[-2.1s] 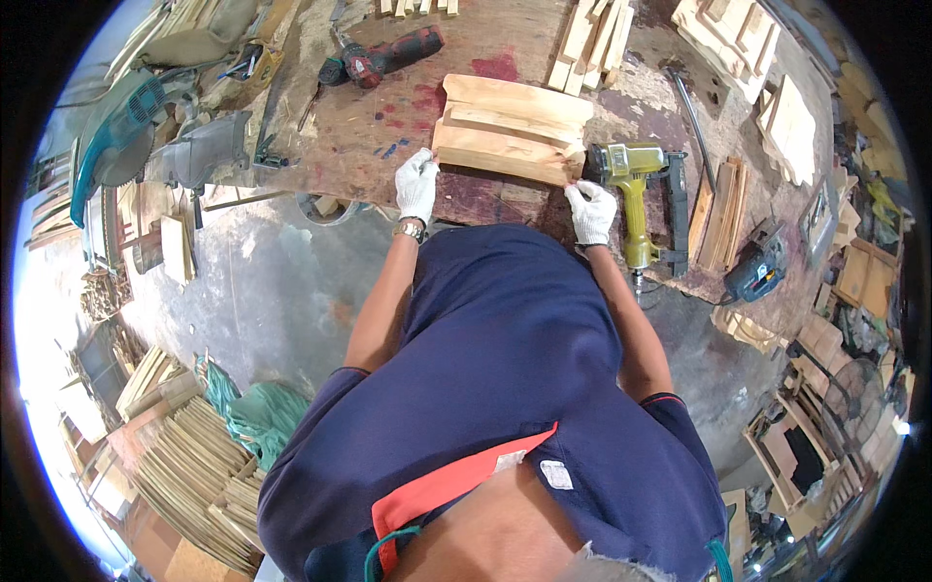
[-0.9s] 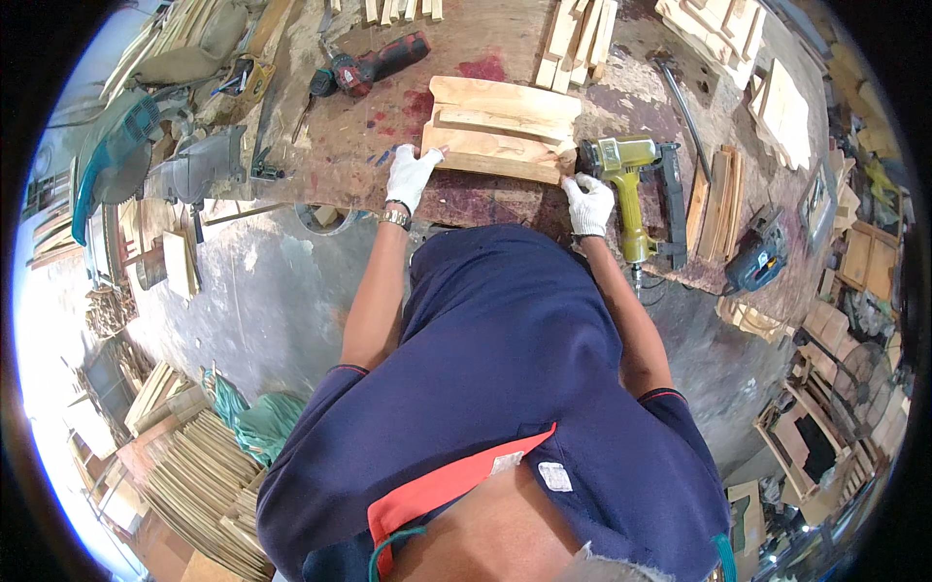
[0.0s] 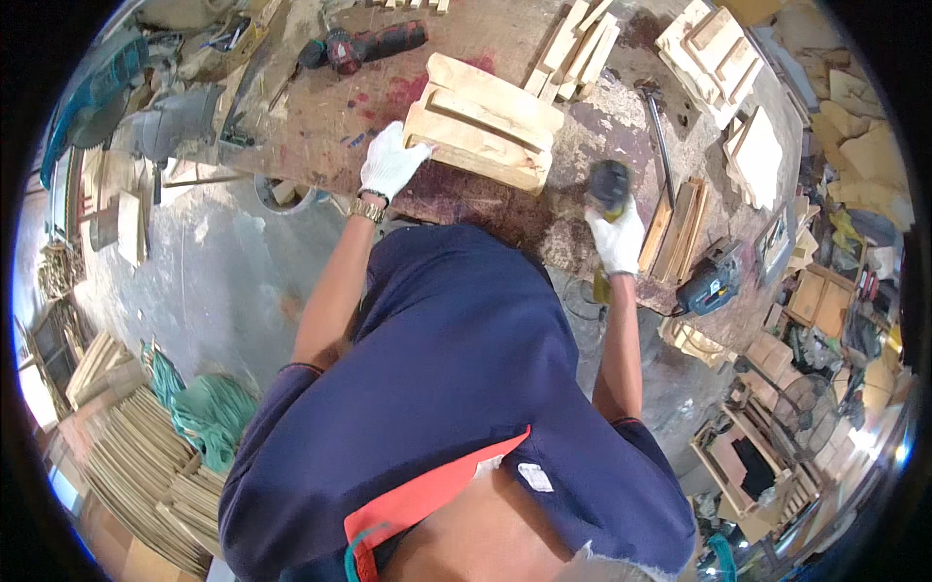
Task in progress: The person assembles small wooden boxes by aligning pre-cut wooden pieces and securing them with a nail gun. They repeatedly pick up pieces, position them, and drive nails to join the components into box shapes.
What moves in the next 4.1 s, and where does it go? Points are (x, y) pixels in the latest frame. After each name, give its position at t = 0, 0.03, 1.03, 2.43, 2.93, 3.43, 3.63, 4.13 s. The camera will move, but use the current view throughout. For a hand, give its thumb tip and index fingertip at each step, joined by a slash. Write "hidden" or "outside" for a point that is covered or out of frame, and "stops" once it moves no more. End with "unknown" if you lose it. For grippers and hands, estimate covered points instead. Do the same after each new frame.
wooden panel with battens: (485, 122) (484, 122) (484, 108) (451, 141) stops
yellow-green nail gun: (609, 201) (621, 206) (560, 190) (603, 187) (618, 172) (620, 178) (616, 172) (617, 169)
narrow wooden strip: hidden hidden hidden outside outside outside outside (491, 93)
left hand: (432, 146)/(407, 140) (432, 146)/(407, 141) (440, 140)/(411, 134) (536, 132)/(549, 109) outside outside outside (403, 125)/(410, 114)
right hand: (593, 209)/(621, 194) (596, 215)/(616, 202) (543, 211)/(548, 192) (583, 200)/(611, 174) (597, 188)/(629, 163) (599, 197)/(627, 174) (599, 187)/(630, 169) (589, 106)/(570, 100)

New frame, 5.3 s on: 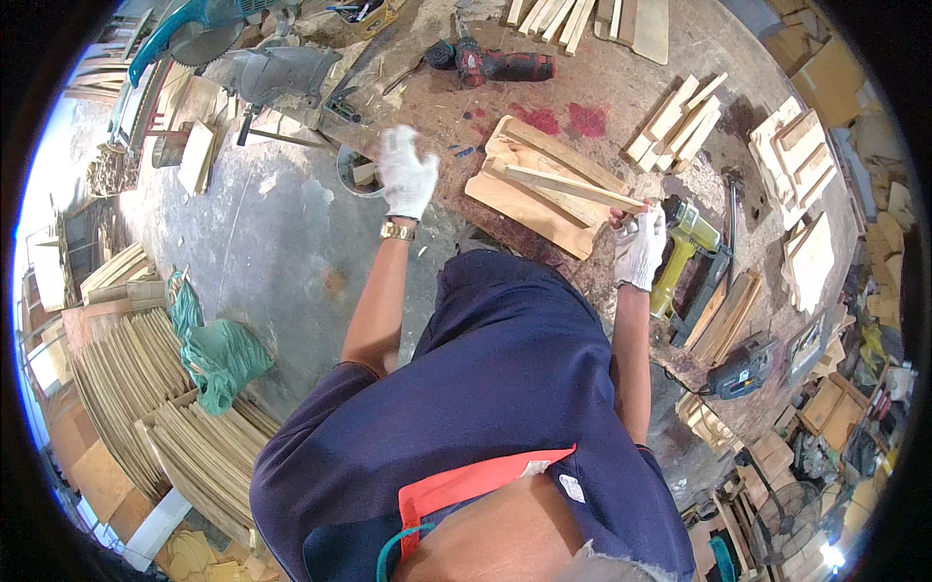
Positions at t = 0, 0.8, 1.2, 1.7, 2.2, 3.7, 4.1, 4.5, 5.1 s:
narrow wooden strip: (572, 188) (540, 217) stops
left hand: (429, 157)/(417, 147) (475, 199)/(473, 185) (475, 206)/(474, 195) (480, 193)/(470, 193) (475, 193)/(471, 189) (476, 197)/(467, 195) (477, 197)/(467, 195) (478, 190)/(470, 188) (498, 196)/(484, 190)
right hand: (648, 208)/(644, 203) (586, 246)/(603, 235) (584, 254)/(593, 248) (585, 247)/(587, 246) (587, 252)/(594, 244) (590, 255)/(595, 250) (591, 255)/(595, 251) (598, 248)/(601, 250) (594, 248)/(598, 247)

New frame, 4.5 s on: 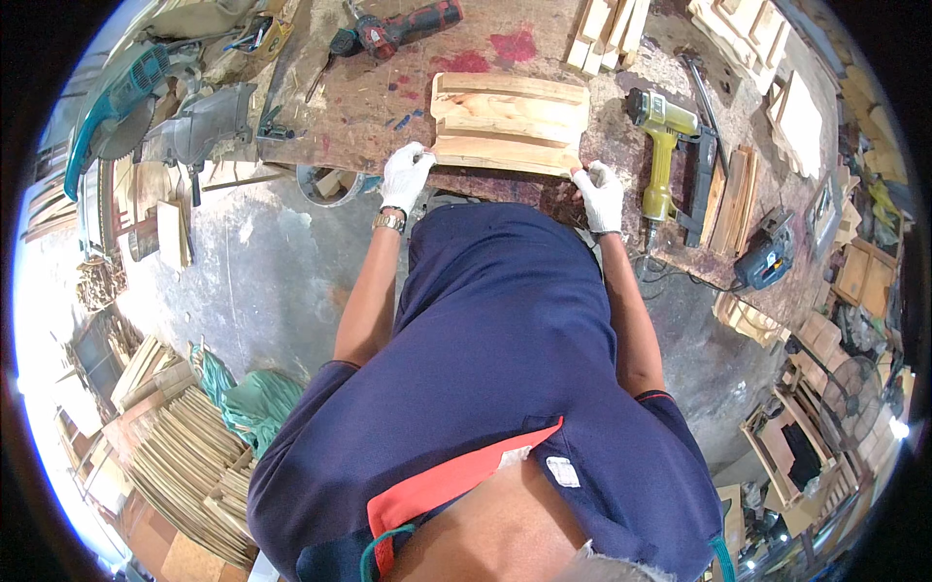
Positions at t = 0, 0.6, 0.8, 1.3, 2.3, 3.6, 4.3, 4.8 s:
yellow-green nail gun: (667, 141) (667, 141) (667, 141) (667, 141) (639, 203) (595, 193) (588, 188) (559, 186)
narrow wooden strip: (502, 163) (504, 163) (505, 163) (507, 164) (505, 164) (497, 157) (491, 154) (476, 147)
left hand: (433, 155)/(425, 157) (454, 153)/(439, 153) (457, 153)/(446, 153) (458, 154)/(445, 157) (460, 155)/(445, 158) (459, 151)/(435, 144) (461, 147)/(438, 135) (461, 148)/(438, 129)
right hand: (576, 170)/(580, 171) (572, 171)/(576, 169) (572, 170)/(577, 168) (650, 160)/(683, 152) (622, 218)/(629, 204) (585, 221)/(595, 189) (580, 218)/(593, 182) (552, 221)/(569, 176)

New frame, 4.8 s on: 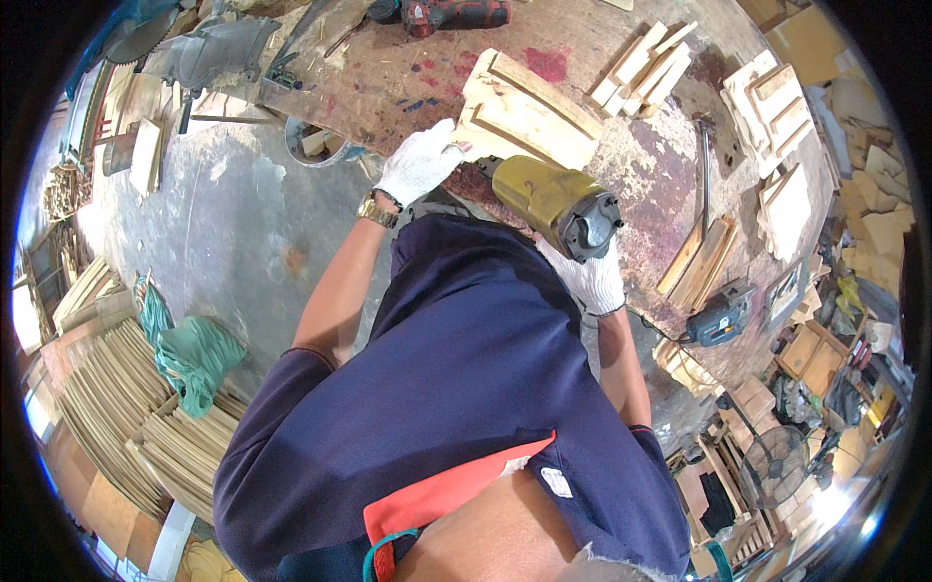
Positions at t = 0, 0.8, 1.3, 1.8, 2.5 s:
wooden panel with battens: (527, 115) (497, 87) (504, 108) stops
yellow-green nail gun: (555, 214) (641, 224) (624, 222) stops
metal-handled hammer: (705, 175) (705, 175) (705, 175) (707, 158) (505, 159)
left hand: (467, 148)/(448, 122) (535, 137)/(549, 113) (566, 156)/(565, 120) (430, 117)/(413, 103) (448, 115)/(428, 99)
right hand: (536, 243)/(563, 204) (628, 237)/(657, 214) (683, 206)/(703, 207) (699, 175)/(701, 185) (516, 183)/(524, 174)

